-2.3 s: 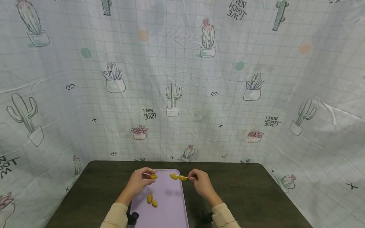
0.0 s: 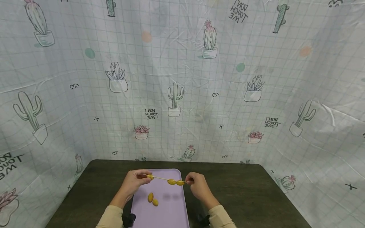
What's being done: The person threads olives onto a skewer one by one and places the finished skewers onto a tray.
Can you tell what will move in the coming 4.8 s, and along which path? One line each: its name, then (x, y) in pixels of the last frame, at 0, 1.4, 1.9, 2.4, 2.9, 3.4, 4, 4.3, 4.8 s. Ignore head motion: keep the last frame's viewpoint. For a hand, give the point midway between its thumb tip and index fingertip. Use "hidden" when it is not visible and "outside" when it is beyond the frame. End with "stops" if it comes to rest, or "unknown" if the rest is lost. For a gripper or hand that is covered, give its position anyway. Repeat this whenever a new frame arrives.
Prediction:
yellow-green olive: (151, 177) (154, 178) (155, 178) (156, 179) (159, 179) (164, 176) (166, 177) stops
yellow-green olive: (151, 197) (151, 197) (151, 197) (151, 197) (151, 197) (150, 197) (150, 189) (148, 177) (146, 176)
left hand: (158, 176) (162, 176) (163, 176) (164, 176) (166, 177) (160, 190) (157, 187) (154, 176) (153, 173)

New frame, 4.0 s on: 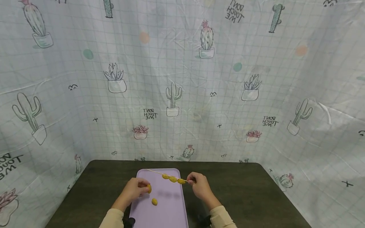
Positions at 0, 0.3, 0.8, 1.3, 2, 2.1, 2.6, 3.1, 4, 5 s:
wooden skewer with olives: (173, 179) (173, 180) (174, 182) (175, 182) (175, 185) (175, 185) (173, 187) (173, 187) (170, 186) (169, 183)
yellow-green olive: (165, 177) (166, 177) (167, 179) (167, 179) (168, 183) (167, 184) (165, 185) (165, 184) (163, 184) (161, 181)
yellow-green olive: (149, 188) (147, 177) (145, 175) (143, 177) (146, 179) (146, 179) (147, 181) (148, 179) (148, 179) (151, 177)
left hand: (156, 187) (153, 176) (152, 172) (155, 174) (157, 179) (158, 180) (159, 182) (158, 178) (159, 179) (162, 177)

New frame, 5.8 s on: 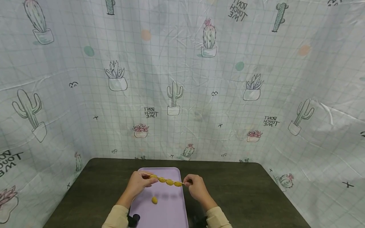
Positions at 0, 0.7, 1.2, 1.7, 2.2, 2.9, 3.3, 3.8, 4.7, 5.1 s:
wooden skewer with olives: (169, 182) (178, 179) (180, 182) (178, 185) (178, 187) (178, 187) (177, 187) stops
yellow-green olive: (162, 180) (172, 176) (173, 180) (171, 184) (171, 186) (171, 185) (170, 185) (170, 185) (168, 187) (168, 187)
yellow-green olive: (154, 177) (164, 173) (165, 178) (163, 182) (162, 184) (162, 184) (161, 184) (161, 183) (159, 186) (160, 186)
yellow-green olive: (155, 200) (154, 200) (149, 181) (148, 179) (149, 182) (147, 181) (147, 180) (147, 180) (147, 183) (147, 184)
left hand: (164, 177) (162, 200) (158, 181) (155, 177) (157, 180) stops
right hand: (192, 183) (200, 181) (201, 184) (200, 185) stops

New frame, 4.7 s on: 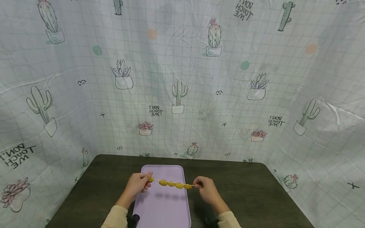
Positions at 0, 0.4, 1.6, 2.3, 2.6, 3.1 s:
yellow-green olive: (151, 180) (151, 181) (153, 176) (156, 176) stops
left hand: (159, 176) (160, 177) (162, 176) (164, 178) (164, 175) (153, 171)
right hand: (200, 185) (201, 185) (200, 185) (199, 185) (198, 187) (191, 192)

